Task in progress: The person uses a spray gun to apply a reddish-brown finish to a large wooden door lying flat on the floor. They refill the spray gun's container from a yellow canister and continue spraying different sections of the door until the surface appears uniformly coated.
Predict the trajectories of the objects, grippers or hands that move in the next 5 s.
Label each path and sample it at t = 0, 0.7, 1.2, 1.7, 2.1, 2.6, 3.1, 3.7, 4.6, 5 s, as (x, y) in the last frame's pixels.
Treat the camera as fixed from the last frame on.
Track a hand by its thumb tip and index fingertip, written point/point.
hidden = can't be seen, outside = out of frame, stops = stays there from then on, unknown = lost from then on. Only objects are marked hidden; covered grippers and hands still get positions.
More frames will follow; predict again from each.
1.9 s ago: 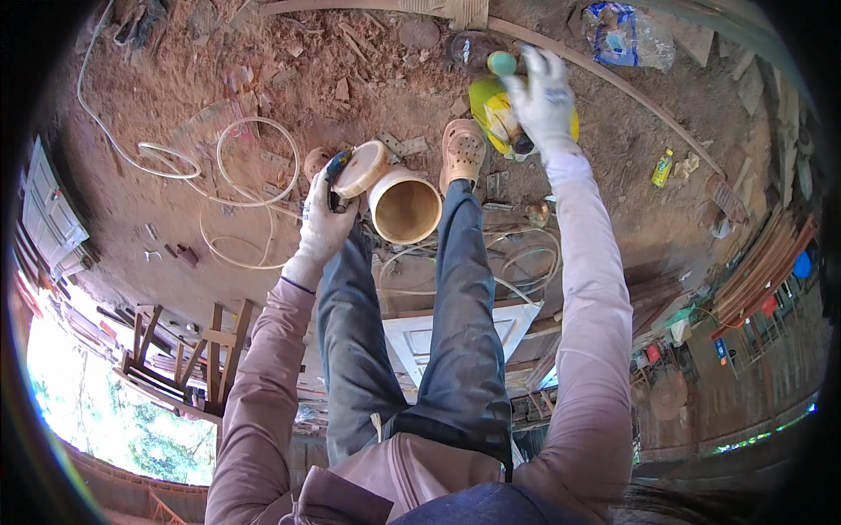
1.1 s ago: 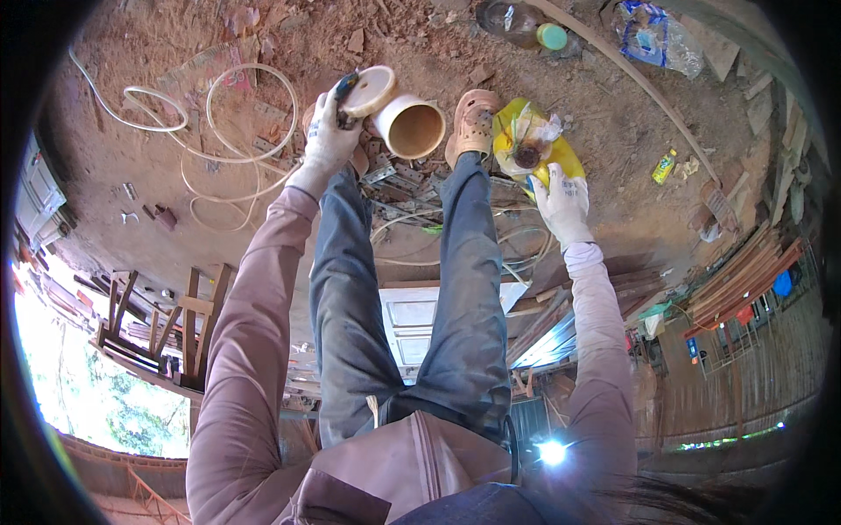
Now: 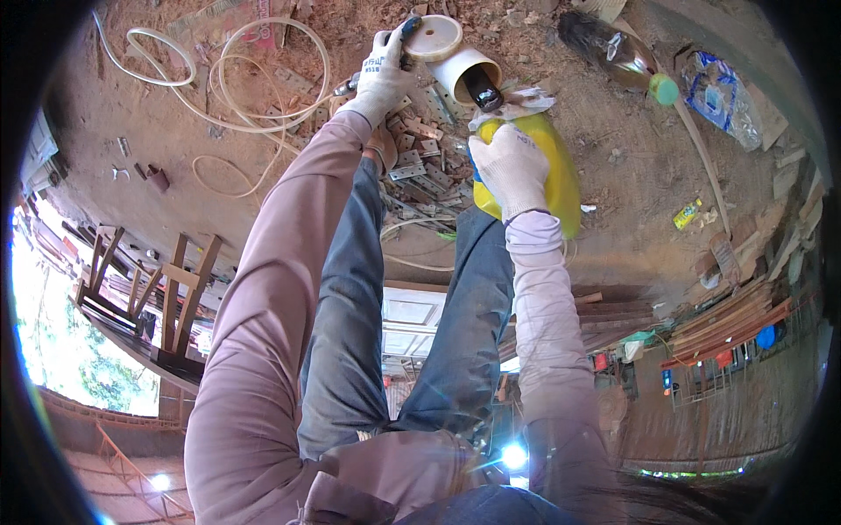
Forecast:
spray gun with white cup: (447, 71) (443, 68) (445, 72) (485, 87) (539, 100) (541, 98) (468, 112) (477, 110) (444, 117) (446, 112)
round white cup lid: (432, 37) (431, 38) (434, 41) (471, 54) (526, 66) (527, 62) (446, 75) (452, 67) (414, 77) (414, 70)
yellow plastic canister: (536, 164) (532, 160) (538, 163) (558, 172) (585, 180) (624, 141) (630, 128) (652, 134) stops
light green cap: (664, 89) (664, 89) (664, 89) (664, 89) (664, 89) (664, 89) (664, 89) (665, 125) (663, 165) (655, 164)
left hand: (411, 64)/(414, 21) (409, 58)/(413, 23) (413, 62)/(415, 27) (452, 79)/(453, 35) (504, 87)/(512, 45) (503, 83)/(511, 42) (437, 104)/(431, 56) (449, 101)/(437, 49) (419, 117)/(399, 61) (420, 112)/(400, 57)
right hand: (476, 140)/(495, 146) (463, 130)/(487, 140) (474, 140)/(493, 150) (541, 176)/(557, 176) (588, 196)/(603, 186) (628, 183)/(644, 166) (649, 177)/(656, 153) (626, 88)/(642, 61) (654, 171)/(659, 153) (648, 170)/(654, 155)

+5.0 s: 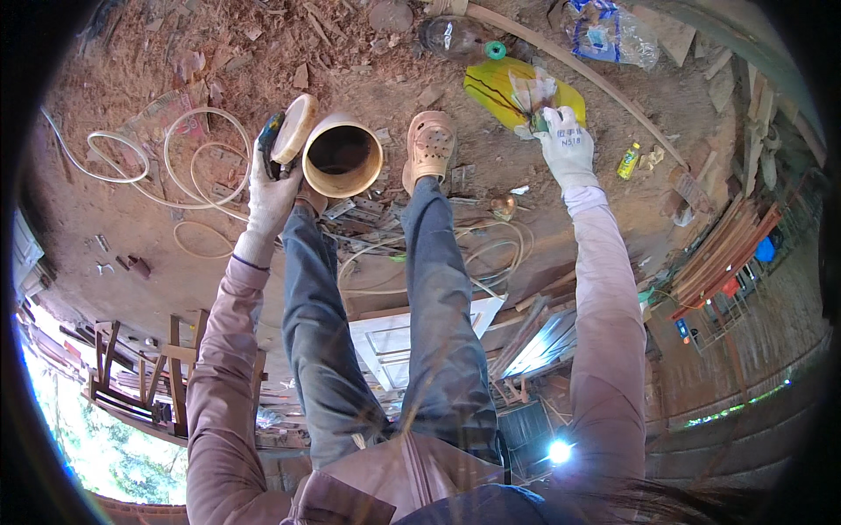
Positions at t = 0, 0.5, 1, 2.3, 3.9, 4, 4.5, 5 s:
spray gun with white cup: (327, 151) (353, 172) (372, 227) (248, 512) (311, 483) (314, 482) (335, 475) (332, 480)
round white cup lid: (293, 127) (312, 145) (311, 190) outside (305, 497) (309, 499) (334, 489) (326, 483)
thin beige air hose: (226, 243) (226, 243) (226, 243) (226, 243) (226, 243) (226, 243) (323, 457) (342, 482)
left hand: (307, 158)/(281, 121) (320, 175)/(290, 135) (330, 235)/(284, 189) (254, 495)/(237, 483) (305, 472)/(313, 468) (308, 470)/(316, 467) (331, 464)/(335, 461) (332, 481)/(335, 478)
right hand: (544, 131)/(544, 115) (546, 126)/(548, 108) (538, 90)/(560, 64) outside (307, 494)/(315, 496) (309, 495)/(321, 498) (337, 484)/(340, 489) (328, 489)/(316, 496)

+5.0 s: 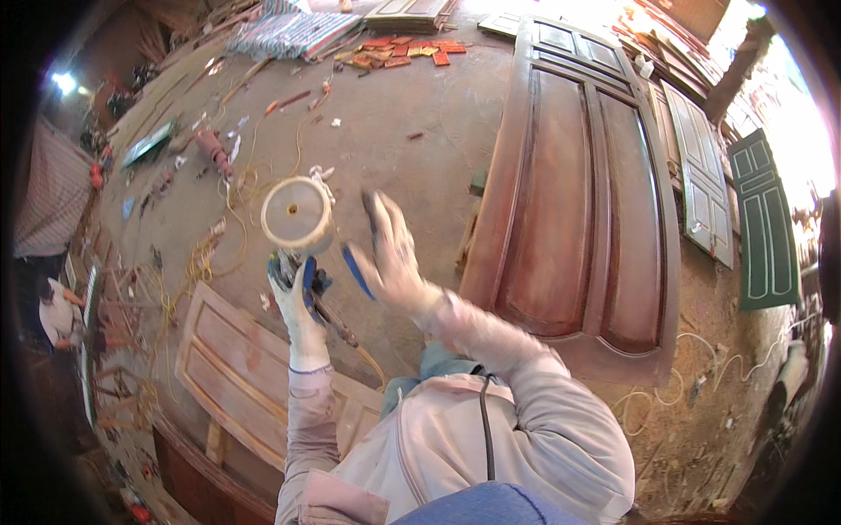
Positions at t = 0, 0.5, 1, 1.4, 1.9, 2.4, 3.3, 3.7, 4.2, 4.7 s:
spray gun with white cup: (301, 252) (441, 254) (630, 471) (520, 500) (526, 460) (549, 462) (546, 462) (516, 436) (514, 430) (504, 443)
round white cup lid: (294, 210) (485, 241) (692, 518) outside (589, 454) (615, 462) (614, 476) (583, 444) (583, 436) (569, 451)
thin beige air hose: (371, 362) (374, 348) (390, 396) (320, 354) (382, 408) (506, 414) (441, 406) (390, 500) (392, 492) (393, 484)
left hand: (312, 264)/(285, 251) (401, 302)/(396, 235) (332, 319)/(330, 312) (317, 292)/(320, 284) (383, 369)/(379, 362) (442, 434)/(466, 433) (455, 482)/(465, 480) (507, 397)/(514, 412) (502, 402)/(510, 396) (494, 401)/(497, 421)
right hand: (343, 262)/(366, 201) (400, 268)/(426, 242) (579, 456)/(609, 440) (480, 494)/(512, 486) (490, 471)/(516, 450) (518, 466)/(532, 453) (506, 461)/(535, 445) (479, 445)/(507, 439) (493, 459)/(509, 455) (464, 450)/(493, 442)

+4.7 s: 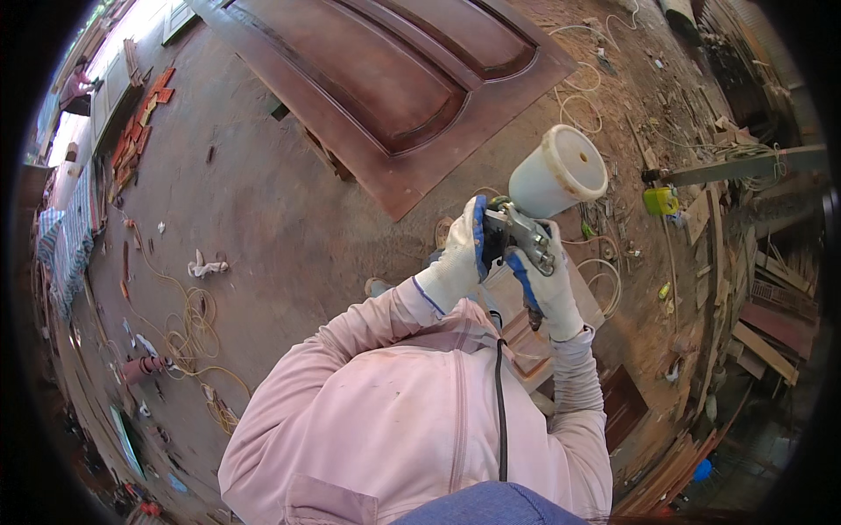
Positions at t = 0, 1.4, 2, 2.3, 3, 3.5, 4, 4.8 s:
spray gun with white cup: (528, 214) (587, 191) (559, 187) (594, 124) (597, 146) (655, 93) (606, 96) (632, 94)
round white cup lid: (577, 161) (622, 132) (584, 120) (618, 73) (605, 94) (676, 60) (615, 51) (651, 55)
thin beige air hose: (510, 344) (541, 333) (553, 318) (541, 292) (577, 276) (582, 243) (580, 249) (573, 249)
left hand: (478, 197)/(501, 209) (428, 309)/(418, 302) (447, 293)/(437, 288) (456, 285)/(445, 281) (484, 259)/(468, 258) (502, 247)/(487, 246) (504, 244)/(488, 245) (485, 247)/(472, 246)
right hand: (511, 254)/(520, 223) (579, 224)/(577, 209) (560, 228)/(549, 199) (590, 148)/(590, 137) (601, 173)/(588, 153) (643, 105)/(645, 95) (610, 116)/(606, 111) (627, 111)/(630, 108)

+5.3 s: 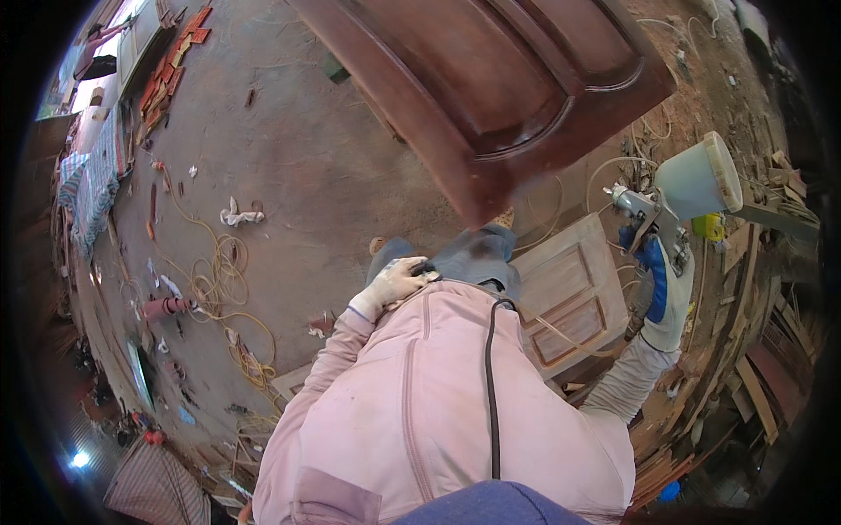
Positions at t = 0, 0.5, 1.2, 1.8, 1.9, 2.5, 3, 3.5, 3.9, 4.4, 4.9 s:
spray gun with white cup: (668, 209) (563, 155) outside outside outside outside (686, 74) outside outside outside (662, 10)
round white cup lid: (724, 171) (673, 145) outside hidden hidden outside (730, 75) outside hidden outside (702, 11)
thin beige air hose: (555, 331) (368, 242) (288, 35) outside outside outside (432, 35) (404, 11) outside outside (446, 32)
left hand: (432, 279)/(430, 272) (277, 215)/(275, 216) (211, 41)/(212, 44) outside outside outside (315, 2)/(325, 18) outside/(302, 4) outside outside (329, 4)/(343, 19)
right hand: (652, 239)/(653, 218) (533, 171)/(557, 143) outside outside outside outside (665, 54)/(680, 73) outside outside outside (646, 0)/(648, 8)

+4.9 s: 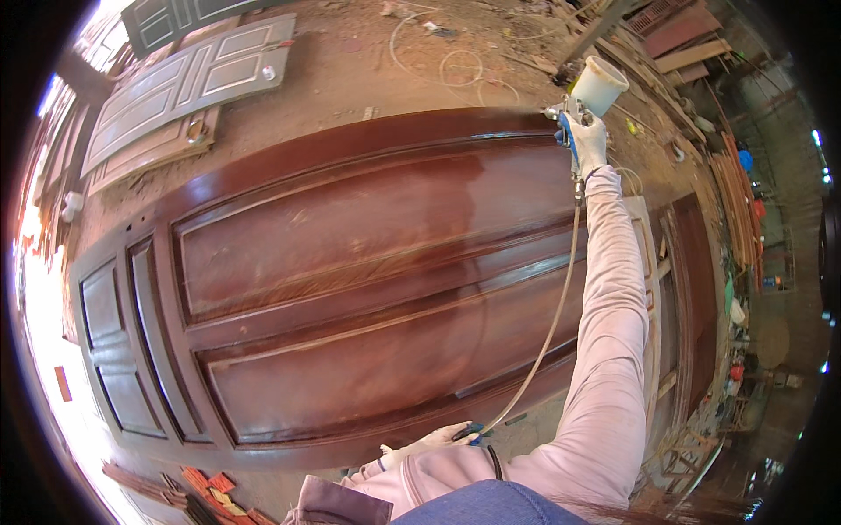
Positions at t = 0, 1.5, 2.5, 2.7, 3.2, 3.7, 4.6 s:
spray gun with white cup: (581, 108) (528, 167) (417, 170) (541, 163) (629, 173) (437, 202) (522, 197)
round white cup lid: (607, 72) (554, 109) (427, 101) (559, 106) (642, 130) (455, 129) (546, 140)
thin beige air hose: (549, 335) (535, 406) (503, 397) (548, 389) (560, 401) (482, 435) (514, 425)
left hand: (462, 430)/(470, 415) (423, 476)/(436, 462) (401, 483)/(409, 465) (423, 486)/(438, 467) (465, 452)/(469, 442) (382, 487)/(393, 476) (403, 481)/(411, 470)
right hand: (561, 111)/(562, 112) (510, 183)/(511, 172) (403, 192)/(404, 181) (522, 178)/(522, 169) (610, 185)/(620, 173) (416, 225)/(415, 204) (503, 215)/(508, 197)

